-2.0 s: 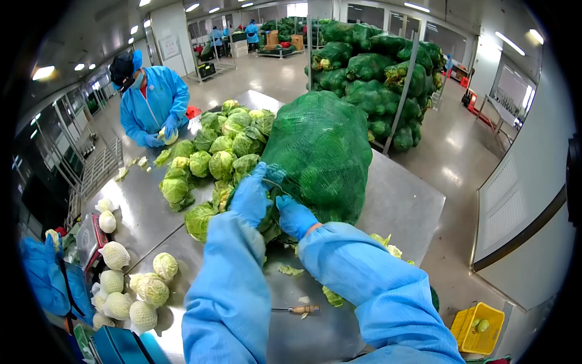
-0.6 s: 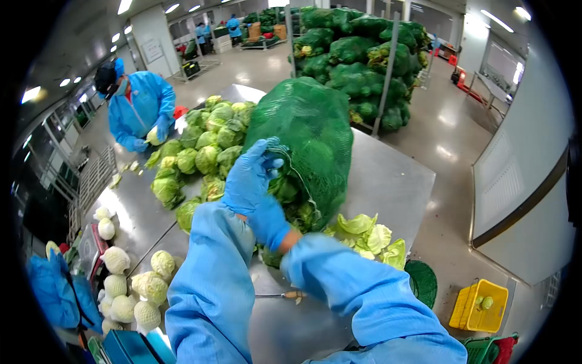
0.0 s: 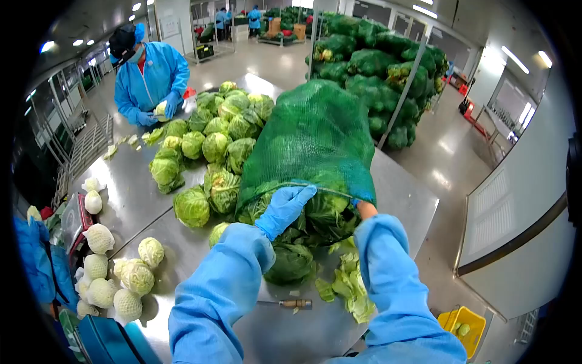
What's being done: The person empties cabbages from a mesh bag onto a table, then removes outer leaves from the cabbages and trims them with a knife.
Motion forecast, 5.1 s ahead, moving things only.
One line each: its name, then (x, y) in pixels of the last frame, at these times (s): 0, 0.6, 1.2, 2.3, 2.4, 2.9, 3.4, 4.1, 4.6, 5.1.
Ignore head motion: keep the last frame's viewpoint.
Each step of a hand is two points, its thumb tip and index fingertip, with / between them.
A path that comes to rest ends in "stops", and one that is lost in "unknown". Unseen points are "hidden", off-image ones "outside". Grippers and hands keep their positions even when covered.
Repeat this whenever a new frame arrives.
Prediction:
green mesh bag: (311, 146) (313, 158) (305, 137) (306, 134) (305, 132) (307, 135) (313, 134) (314, 136) (312, 144) (314, 142)
large leafy cabbage: (289, 259) (246, 242) (237, 244) stops
large round cabbage: hidden hidden hidden hidden hidden hidden hidden (242, 208) (225, 205) (231, 207)
left hand: (314, 189)/(311, 200) (226, 213)/(229, 209) (203, 219)/(186, 198) (247, 193)/(246, 183) (254, 185)/(245, 179) (266, 186)/(258, 175) (248, 175)/(241, 164) (234, 195)/(231, 180) (215, 190)/(204, 178) (273, 229)/(248, 193)
right hand: (341, 164)/(337, 161) (255, 216)/(258, 215) (319, 133)/(320, 131) (296, 145)/(297, 142) (301, 141)/(301, 138) (302, 144)/(303, 141) (279, 140)/(281, 137) (275, 162)/(278, 164) (294, 169)/(297, 169) (315, 164)/(318, 161)

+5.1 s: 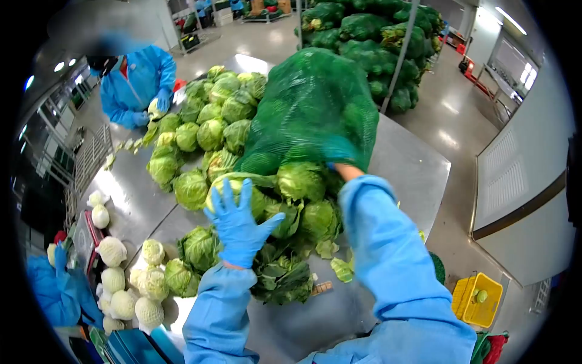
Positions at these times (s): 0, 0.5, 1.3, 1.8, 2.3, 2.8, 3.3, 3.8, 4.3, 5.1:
wooden-handled knife: (319, 288) (319, 288) (319, 288) (298, 299) (406, 221) (432, 257) (335, 246) (295, 239) (355, 262) (325, 280)
small green cabbage with pale heart: hidden hidden hidden (283, 281) (283, 281) (283, 281) (279, 276) (259, 277) (326, 304) (310, 317)
large round cabbage: (233, 197) (250, 180) (258, 165) stops
smooth green cabbage: (282, 218) (282, 218) (311, 235) (315, 245) (315, 245) (315, 245) (312, 246) (281, 227) (289, 237) (289, 237)
dark green cabbage: (321, 221) (340, 239) (347, 216) (345, 224) stops
pile of pale cabbage leaves: (343, 267) (343, 267) (343, 267) (343, 267) (410, 280) (446, 289) hidden hidden hidden hidden
left hand: (279, 216)/(246, 182) (292, 206)/(279, 171) (301, 262)/(258, 237) (236, 306)/(226, 298) (375, 297)/(347, 271) (417, 295)/(409, 277) (296, 288)/(266, 266) (266, 294)/(233, 265) (313, 314)/(311, 298) (319, 342)/(290, 308)
right hand: (316, 137)/(320, 134) (339, 212)/(345, 216) (329, 223)/(328, 207) (321, 302)/(317, 293) (400, 220)/(404, 208) (430, 257)/(428, 252) (341, 269)/(343, 248) (288, 248)/(287, 224) (347, 294)/(341, 283) (327, 283)/(325, 278)

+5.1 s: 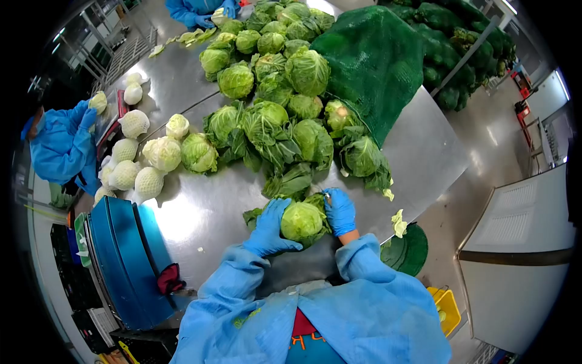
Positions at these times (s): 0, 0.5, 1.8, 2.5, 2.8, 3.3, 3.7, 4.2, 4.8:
wooden-handled knife: (326, 196) (322, 188) hidden hidden (261, 206) (294, 207) (320, 207) (351, 207) (332, 218)
small green cabbage with pale heart: (301, 222) (291, 220) (271, 231) (252, 233) (262, 229) (242, 232) (325, 212) (320, 230) (321, 228)
bunch of dark outer leaves: (289, 184) (289, 184) (289, 184) (289, 184) (291, 189) (330, 225) (398, 254) (395, 243) (395, 243)
left hand: (301, 246)/(290, 199) (315, 222)/(305, 197) (280, 225)/(257, 207) (247, 234)/(232, 220) (275, 236)/(249, 214) (216, 226)/(237, 214) (335, 224)/(315, 189) (322, 228)/(312, 205) (335, 243)/(310, 207)
right hand: (328, 197)/(328, 192) (315, 209)/(316, 199) (298, 243)/(297, 234) (301, 239)/(297, 231) (276, 211)/(263, 200) (338, 216)/(332, 204) (416, 257)/(417, 245) (347, 223)/(341, 215) (332, 231)/(336, 212)

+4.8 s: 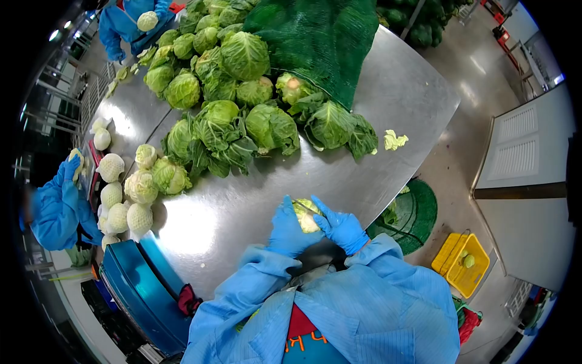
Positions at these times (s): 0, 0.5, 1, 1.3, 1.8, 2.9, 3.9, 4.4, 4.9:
wooden-handled knife: (307, 208) (320, 186) (313, 209) (308, 223) (293, 222) hidden (289, 216) hidden hidden
small green cabbage with pale heart: (305, 217) (308, 220) (276, 213) (287, 216) (287, 222) (276, 215) (289, 223) (295, 222) (270, 237)
left hand: (322, 231)/(287, 198) (320, 239)/(290, 207) (265, 214)/(251, 196) (286, 222)/(283, 196) (301, 243)/(266, 203) (282, 223)/(265, 195) (304, 236)/(273, 211) (309, 235)/(277, 212) (284, 256)/(255, 225)
right hand: (315, 220)/(314, 198) (324, 199)/(323, 194) (386, 199)/(395, 185) (303, 228)/(303, 216) (299, 234)/(303, 209) (385, 198)/(397, 184) (297, 226)/(300, 202) (306, 209)/(305, 198) (342, 185)/(349, 177)

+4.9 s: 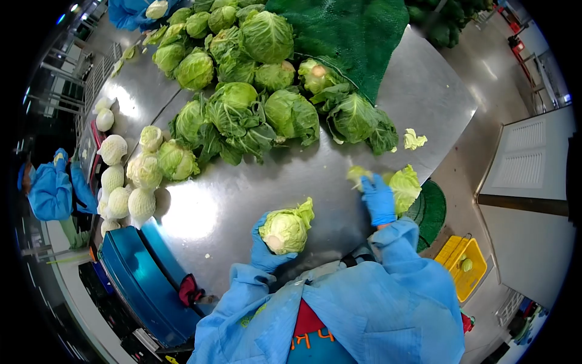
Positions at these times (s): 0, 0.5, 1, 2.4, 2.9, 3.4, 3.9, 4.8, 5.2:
wooden-handled knife: hidden hidden (334, 172) (312, 191) (306, 193) (300, 196) (294, 198) (300, 176) (322, 163)
small green cabbage with pale heart: (284, 232) (293, 223) (296, 228) (301, 217) (303, 214) (297, 206) (296, 208) (299, 211) (288, 221)
left hand: (298, 253)/(269, 218) (298, 227)/(270, 212) (301, 234)/(279, 211) (317, 235)/(291, 199) (313, 232)/(293, 195) (310, 227)/(283, 187) (310, 229)/(283, 191) (312, 231)/(285, 190) (301, 246)/(276, 204)
right hand: (360, 181)/(367, 174) (305, 220)/(308, 200) (337, 191)/(341, 178) (303, 221)/(308, 192) (341, 175)/(351, 166) (325, 216)/(330, 196) (305, 207)/(301, 182) (305, 187)/(301, 180) (319, 178)/(333, 158)

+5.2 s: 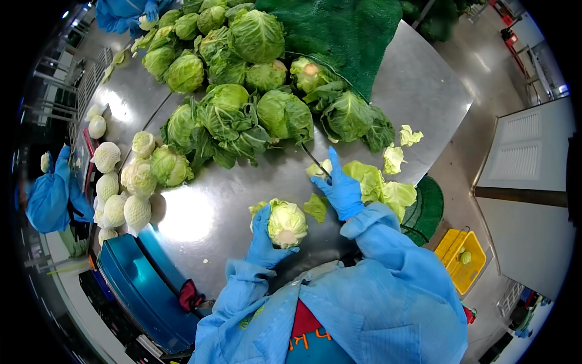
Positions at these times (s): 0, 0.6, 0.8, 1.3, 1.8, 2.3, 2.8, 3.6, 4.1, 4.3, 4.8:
wooden-handled knife: (317, 164) (302, 185) (297, 192) (283, 212) (277, 210) (270, 198) (294, 187) (301, 193) stops
small green cabbage with pale heart: (286, 224) (281, 229) (274, 226) (282, 214) (280, 212) (283, 210) (283, 213) (268, 215) (282, 207) stops
left hand: (300, 248)/(272, 207) (282, 227)/(262, 207) (275, 227)/(246, 208) (296, 228)/(268, 202) (297, 224)/(270, 200) (299, 218)/(269, 200) (292, 230)/(263, 200) (276, 226)/(256, 204) (293, 222)/(272, 194) stops
right hand: (315, 179)/(328, 158) (316, 193)/(317, 185) (353, 174)/(358, 171) (293, 226)/(297, 196) (291, 219)/(285, 192) (286, 208)/(282, 187) (290, 193)/(293, 185) (359, 168)/(369, 155) (297, 210)/(289, 197) (294, 202)/(288, 192) (293, 208)/(286, 190)

